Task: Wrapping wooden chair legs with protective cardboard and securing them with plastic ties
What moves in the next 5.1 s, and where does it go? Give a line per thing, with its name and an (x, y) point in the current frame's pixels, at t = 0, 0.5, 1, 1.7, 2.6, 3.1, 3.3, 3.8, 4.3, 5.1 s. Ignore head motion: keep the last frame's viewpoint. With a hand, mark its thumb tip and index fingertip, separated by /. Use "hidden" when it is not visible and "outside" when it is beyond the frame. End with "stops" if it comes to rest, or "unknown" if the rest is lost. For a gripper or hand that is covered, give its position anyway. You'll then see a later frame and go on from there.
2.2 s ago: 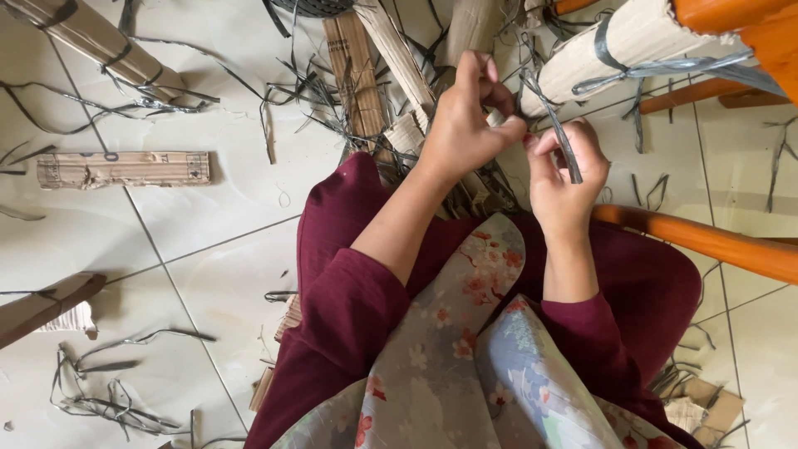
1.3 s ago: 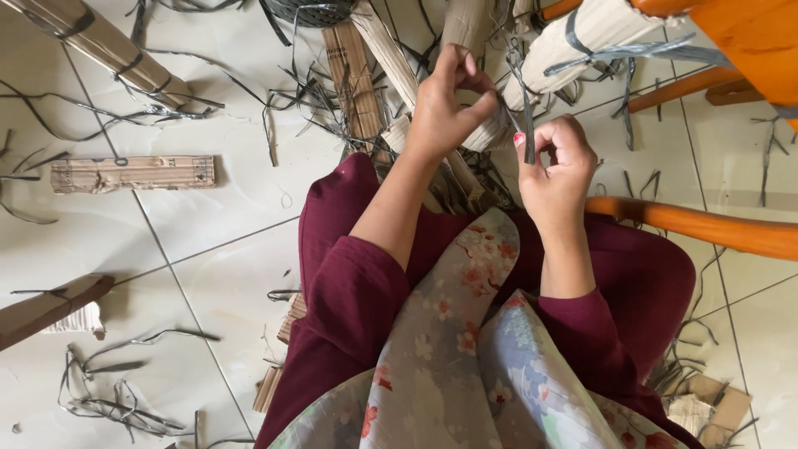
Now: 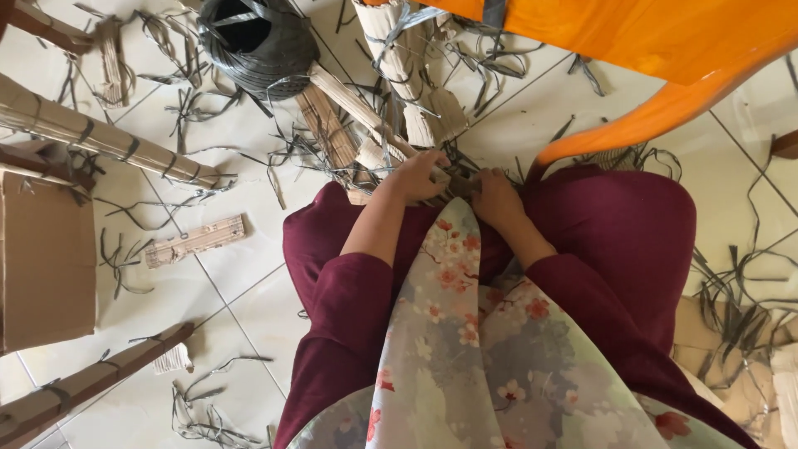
thin gray plastic tie: hidden hidden hidden hidden hidden hidden hidden (465, 185) (469, 178) (460, 143)
left hand: (442, 186)/(447, 162) (433, 210)/(440, 195) (427, 174)/(432, 165) (394, 155)/(400, 152) (403, 148)/(397, 124) (410, 189)/(409, 186) (419, 187)/(413, 181) (448, 183)/(462, 181) (459, 172)/(482, 157) (417, 133)/(432, 122)
right hand: (476, 191)/(479, 181) (455, 215)/(450, 199) (478, 204)/(483, 198) (478, 205)/(480, 197) (477, 193)/(473, 184) (478, 194)/(472, 186) (478, 193)/(473, 186) (463, 186)/(463, 175) (462, 186)/(453, 171) (492, 155)/(485, 160)

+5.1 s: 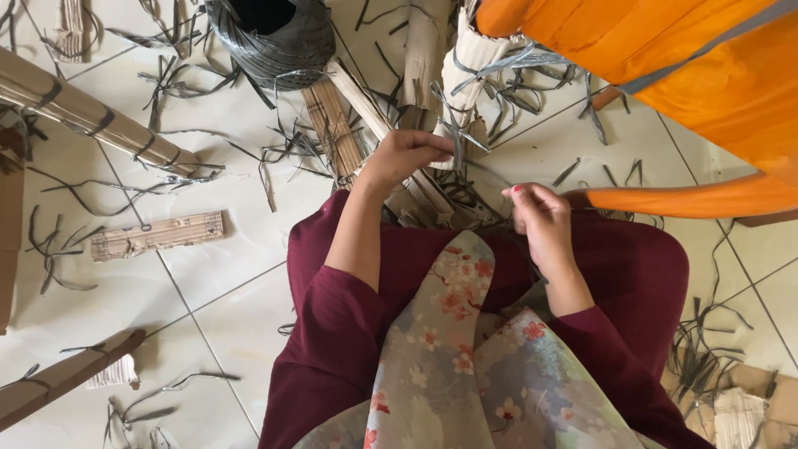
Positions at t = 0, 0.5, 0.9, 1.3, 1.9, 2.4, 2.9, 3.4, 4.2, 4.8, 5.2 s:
thin gray plastic tie: (481, 170) (497, 134) (457, 133) (451, 134) (455, 136) (451, 144) (456, 162) (454, 177) (449, 191) (456, 171) (450, 155)
left hand: (437, 153)/(454, 144) (444, 153)/(435, 124) (436, 136)/(441, 129) (441, 137)/(434, 116) (444, 136)/(444, 127) (437, 156)/(437, 155) (445, 187)/(445, 188) (438, 175)/(463, 160) (441, 155)/(458, 157) (442, 152)/(453, 154) (440, 145)/(442, 156)
right hand: (513, 187)/(505, 190) (529, 161)/(527, 162) (478, 132)/(477, 128) (472, 134)/(466, 132) (466, 134)/(467, 127) (470, 139)/(470, 131) (466, 161)/(468, 160) (450, 184)/(453, 187) (442, 229)/(462, 237) (467, 171)/(470, 148) (460, 162)/(457, 152)

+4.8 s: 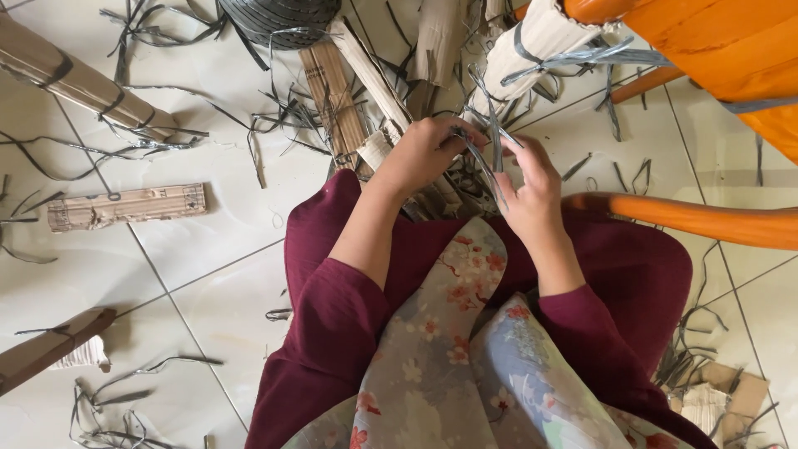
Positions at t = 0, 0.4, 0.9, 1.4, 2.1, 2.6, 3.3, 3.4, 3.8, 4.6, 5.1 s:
thin gray plastic tie: (479, 160) (475, 141) (473, 151) (469, 134) (484, 141) (474, 150) (472, 137) (476, 142) (479, 158) (481, 154) (476, 152)
left hand: (464, 137)/(476, 140) (464, 129)/(464, 141) (471, 131)/(466, 136) (444, 125)/(447, 109) (461, 130)/(461, 122) (449, 125)/(462, 47) (455, 136)/(460, 152) (461, 147)/(461, 150) (478, 163)/(474, 153) (475, 157)/(481, 155) (477, 141)/(482, 140)
right hand: (491, 161)/(499, 136) (484, 150)/(484, 140) (478, 156)/(466, 156) (498, 153)/(491, 144) (527, 141)/(540, 118) (493, 148)/(485, 139) (493, 136)/(484, 149) (489, 144)/(485, 152) (486, 155)/(490, 164) (484, 160)/(491, 140) (482, 166)/(483, 163)

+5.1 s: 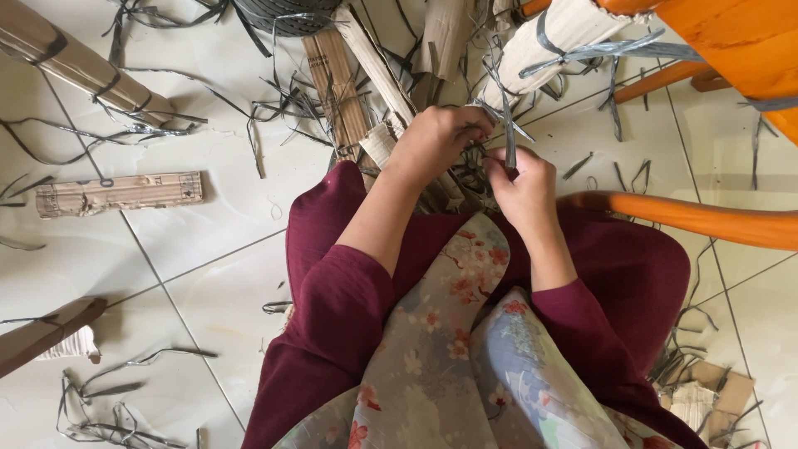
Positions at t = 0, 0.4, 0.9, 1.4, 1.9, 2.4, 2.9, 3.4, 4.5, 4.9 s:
thin gray plastic tie: (483, 145) (481, 140) (473, 139) (476, 142) (480, 141) (461, 142) (464, 134) (458, 133) (481, 162) (482, 140)
left hand: (484, 134)/(489, 133) (485, 144)/(479, 134) (476, 155)/(473, 147) (469, 130)/(468, 133) (465, 109)/(466, 130) (433, 82)/(444, 102) (389, 52)/(406, 70) (387, 46)/(409, 64) (485, 140)/(479, 142) (481, 145)/(473, 146)
right hand: (487, 160)/(488, 156) (485, 143)/(475, 153) (484, 136)/(479, 145) (507, 139)/(474, 159) (505, 159)/(493, 164) (481, 162)/(466, 181) (514, 184)/(503, 191) (473, 167)/(470, 173) (479, 187)/(470, 211) (494, 139)/(488, 144)

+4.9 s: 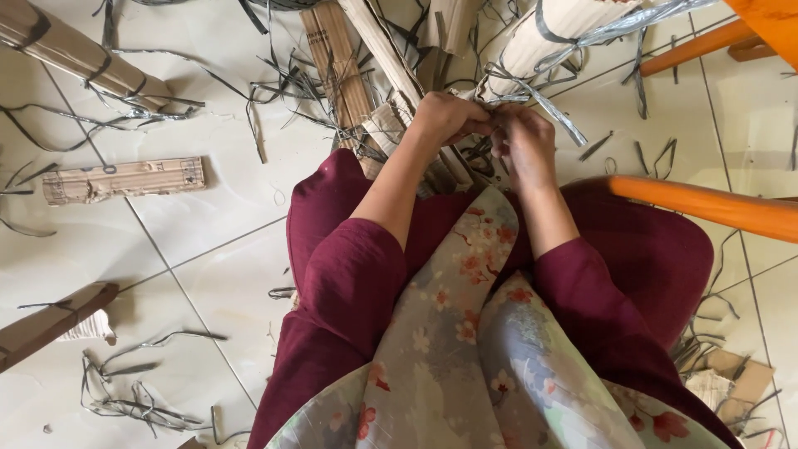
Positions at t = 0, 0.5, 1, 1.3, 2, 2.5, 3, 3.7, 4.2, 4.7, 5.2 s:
thin gray plastic tie: (489, 112) (485, 102) (484, 103) (486, 105) (487, 105) (487, 106) (481, 104) (484, 100) (487, 100) (476, 124) (478, 127)
left hand: (488, 117)/(479, 119) (477, 100)/(476, 124) (471, 103)/(467, 123) (478, 108)/(473, 115) (465, 90)/(464, 100) (463, 122)/(466, 126) (445, 84)/(455, 92) (464, 103)/(465, 70) (462, 104)/(464, 88) (442, 118)/(456, 117) (452, 140)/(454, 150)
right hand: (501, 112)/(495, 117) (503, 107)/(488, 112) (502, 104)/(493, 108) (502, 109)/(488, 109) (506, 114)/(499, 109) (501, 111)/(490, 109) (529, 103)/(523, 107) (507, 108)/(504, 103) (519, 116)/(502, 120) (498, 151)/(486, 146) (498, 129)/(485, 126)

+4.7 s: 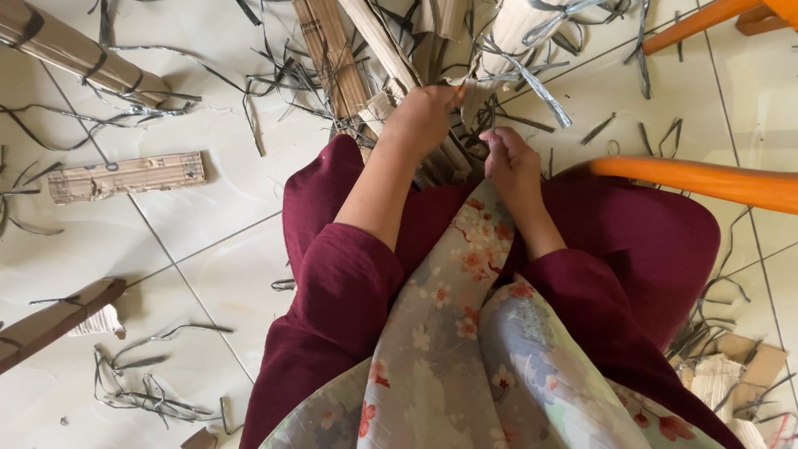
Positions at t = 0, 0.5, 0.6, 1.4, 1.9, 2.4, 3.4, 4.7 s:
thin gray plastic tie: (473, 115) (475, 118) (470, 110) (473, 113) (481, 114) (490, 119) (489, 122) (478, 102)
left hand: (438, 109)/(453, 109) (450, 132)/(451, 142) (455, 134)/(458, 141) (463, 150)/(464, 159) (442, 121)/(475, 103) (484, 110)/(488, 107) (478, 120)/(478, 123) (463, 114)/(471, 113)
right hand: (496, 143)/(483, 138) (494, 120)/(481, 117) (477, 114)/(470, 112) (457, 124)/(455, 117) (486, 135)/(483, 111) (493, 139)/(483, 143) (495, 129)/(491, 122) (497, 99)/(477, 123)

